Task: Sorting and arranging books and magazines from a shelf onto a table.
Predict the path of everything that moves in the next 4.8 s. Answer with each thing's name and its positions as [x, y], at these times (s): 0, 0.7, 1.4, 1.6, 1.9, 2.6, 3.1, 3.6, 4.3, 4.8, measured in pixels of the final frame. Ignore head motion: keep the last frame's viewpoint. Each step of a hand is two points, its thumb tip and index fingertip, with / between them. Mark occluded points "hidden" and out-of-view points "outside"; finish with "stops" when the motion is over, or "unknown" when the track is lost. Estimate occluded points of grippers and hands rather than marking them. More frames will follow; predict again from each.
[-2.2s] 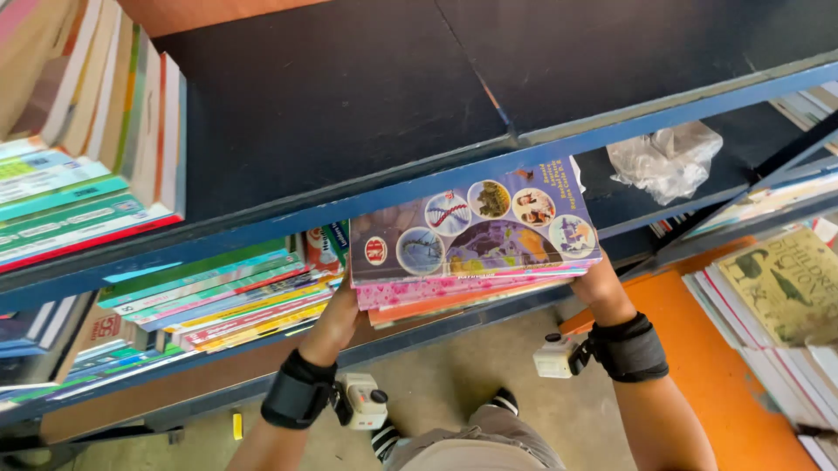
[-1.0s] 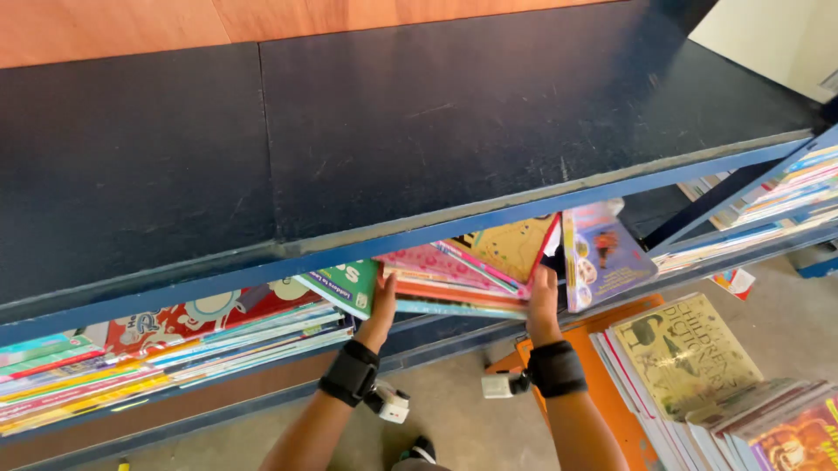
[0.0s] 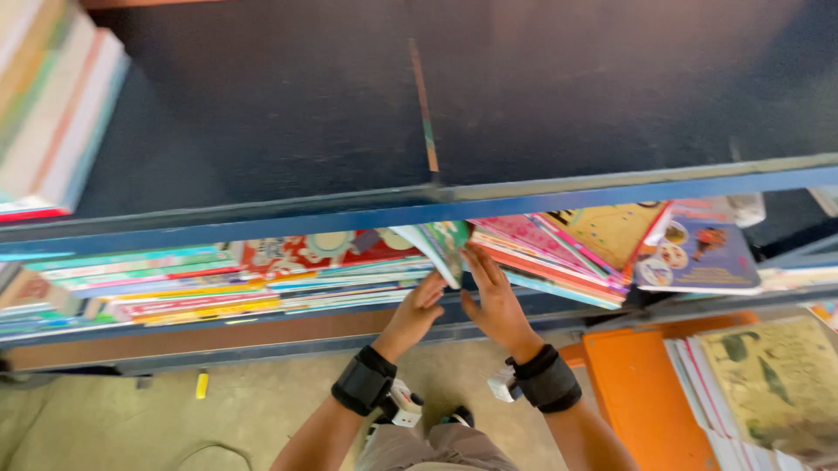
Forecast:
green Science K1 book: [439, 246] [412, 258] [443, 357] [545, 427] outside outside outside [766, 398] [788, 396] [814, 394]
left hand: [440, 312]/[442, 269] [450, 311]/[456, 279] [471, 442]/[474, 438] outside outside outside [705, 431]/[727, 418] [727, 349]/[739, 325] [673, 378]/[676, 349] [667, 380]/[673, 346]
right hand: [461, 295]/[462, 248] [457, 326]/[459, 291] outside/[488, 443] outside outside outside outside [700, 438]/[710, 432] [689, 451]/outside [722, 434]/[725, 426]

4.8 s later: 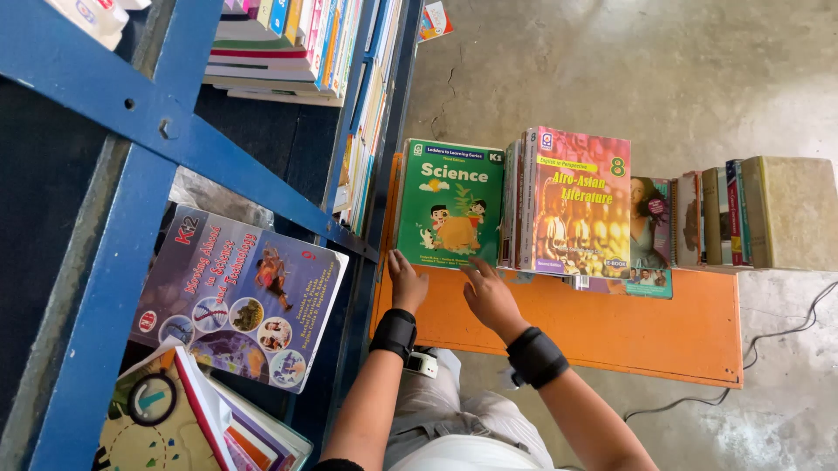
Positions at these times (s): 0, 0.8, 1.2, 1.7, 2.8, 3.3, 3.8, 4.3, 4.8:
green Science K1 book: [450, 205] [450, 206] [447, 206] [471, 198] stops
yellow Pathways book: [155, 425] [155, 425] [155, 425] [155, 425] [143, 450] outside outside [308, 470] [442, 437]
left hand: [422, 272]/[395, 249] [418, 271]/[392, 247] [421, 276]/[393, 250] [436, 300]/[415, 276] outside outside outside outside outside
right hand: [466, 287]/[463, 271] [467, 293]/[459, 259] [469, 299]/[458, 263] [468, 306]/[460, 273] outside outside outside outside/[374, 468] outside/[469, 465]

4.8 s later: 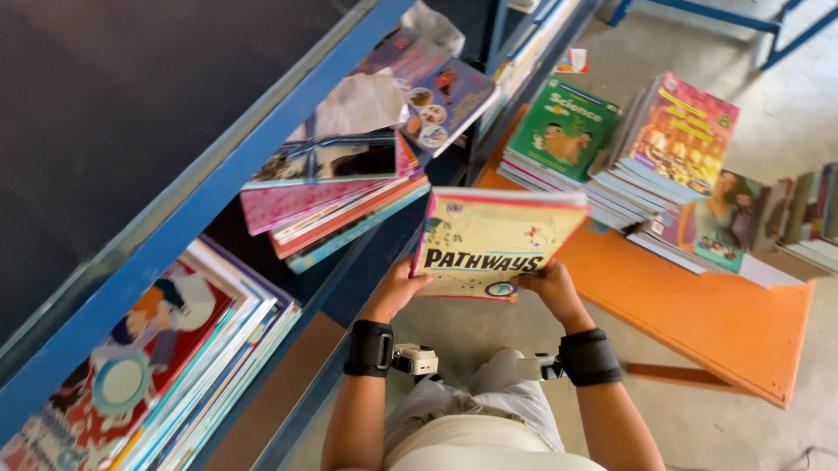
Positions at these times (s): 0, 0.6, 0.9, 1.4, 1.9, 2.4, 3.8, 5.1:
yellow Pathways book: [495, 246] [589, 255] [596, 251] [592, 247] [597, 242] [624, 247] [677, 202] [550, 157]
left hand: [432, 278]/[434, 256] [533, 254]/[526, 248] [553, 238]/[553, 231] [559, 227]/[571, 222] [573, 228]/[576, 221] [612, 211]/[616, 203] [603, 195]/[600, 189] [503, 173]/[504, 164]
right hand: [514, 281]/[512, 261] [610, 270]/[617, 255] [624, 264]/[629, 252] [634, 250]/[633, 244] [633, 248]/[637, 237] [633, 278]/[634, 272] [676, 239]/[668, 234] [567, 206]/[574, 197]

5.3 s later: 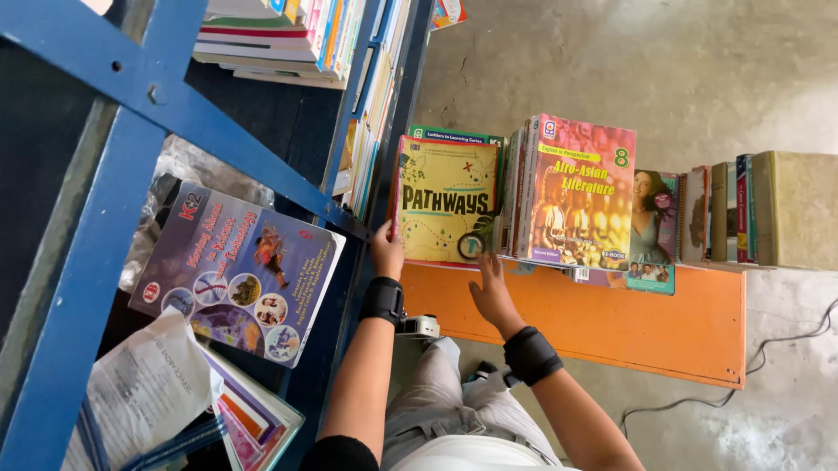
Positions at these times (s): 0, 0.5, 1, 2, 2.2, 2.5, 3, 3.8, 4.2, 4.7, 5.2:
yellow Pathways book: [448, 201] [454, 188] [453, 191] [457, 199] [467, 176] stops
Rotary magazine bundle tied with blue ribbon: [141, 408] [141, 408] [141, 408] [141, 408] [141, 408] [141, 408] [141, 408] [153, 414] [197, 468] [221, 448] [225, 451]
left hand: [398, 233]/[393, 218] [400, 217]/[396, 204] [398, 224]/[396, 210] [460, 265]/[444, 245] [481, 280]/[485, 268] [466, 331]/[468, 314] [297, 448]/[273, 434] outside outside outside outside
right hand: [471, 281]/[485, 249] [471, 274]/[468, 244] [480, 278]/[470, 247] [493, 314]/[482, 284] [494, 312]/[485, 286] [484, 353]/[466, 339] outside [230, 470]/outside outside outside outside/[321, 430]

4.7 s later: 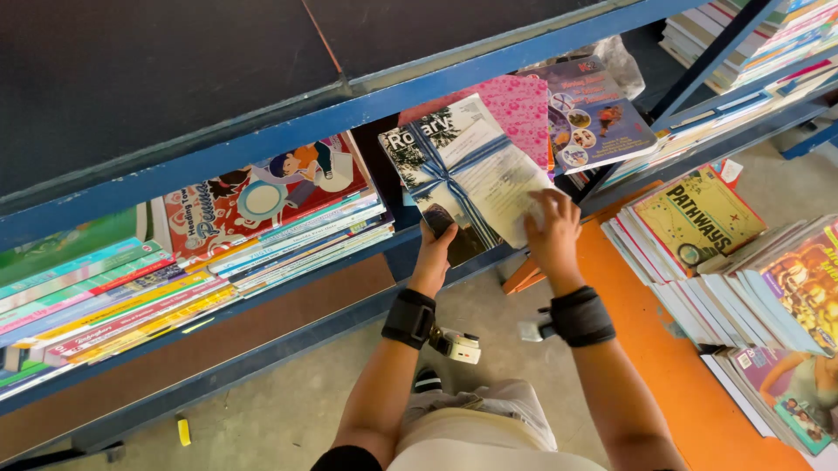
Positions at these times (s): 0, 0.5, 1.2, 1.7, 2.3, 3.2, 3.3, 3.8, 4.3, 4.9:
Rotary magazine bundle tied with blue ribbon: [467, 179] [457, 187] [483, 208] [579, 271] [680, 376] [685, 356] [679, 356] [668, 363] [674, 355] [695, 364]
left hand: [454, 225]/[444, 211] [442, 232]/[420, 215] [449, 252]/[430, 223] [533, 303]/[525, 260] [622, 368]/[638, 339] [642, 327]/[650, 313] [638, 328]/[642, 317] [633, 331]/[640, 321] [653, 332]/[655, 322] [710, 328]/[704, 320]
right hand: [531, 218]/[531, 195] [505, 223]/[535, 220] [543, 243]/[530, 235] [600, 329]/[601, 306] [705, 404]/[694, 392] [726, 386]/[724, 380] [718, 387]/[716, 381] [696, 394]/[690, 400] [696, 384]/[709, 383] [676, 403]/[707, 392]

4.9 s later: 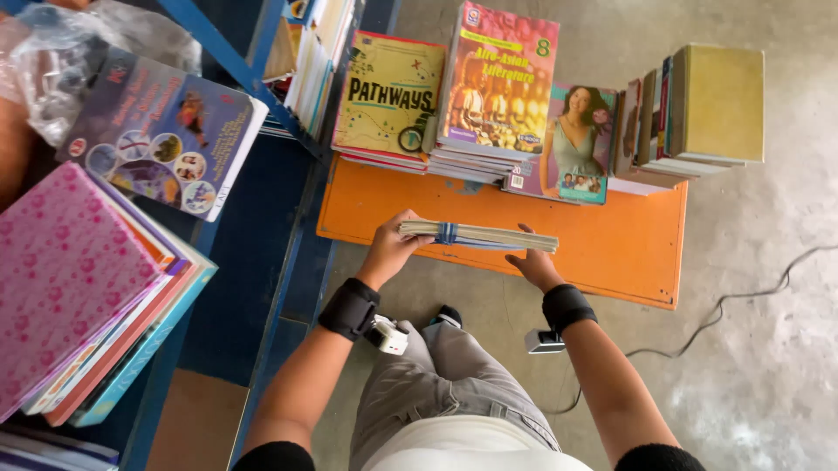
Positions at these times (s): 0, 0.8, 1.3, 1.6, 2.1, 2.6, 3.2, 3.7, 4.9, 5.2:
Rotary magazine bundle tied with blue ribbon: [478, 237] [371, 151] [365, 93] [367, 78] [367, 53] [369, 58] [357, 40] [357, 46] [353, 76] [353, 76]
left hand: [432, 236]/[425, 231] [353, 158]/[346, 157] [354, 117]/[343, 109] [356, 138]/[346, 133] [354, 131]/[344, 114] [356, 143]/[343, 115] [354, 138]/[342, 110] [356, 139]/[343, 107] [376, 172]/[373, 157] [348, 185]/[349, 168]
right hand: [507, 258]/[521, 226] [441, 221]/[438, 202] [422, 184]/[420, 180] [425, 164]/[424, 161] [423, 138]/[420, 140] [426, 145]/[427, 147] [410, 141]/[433, 122] [386, 154]/[398, 110] [385, 185]/[383, 148] [345, 183]/[327, 157]

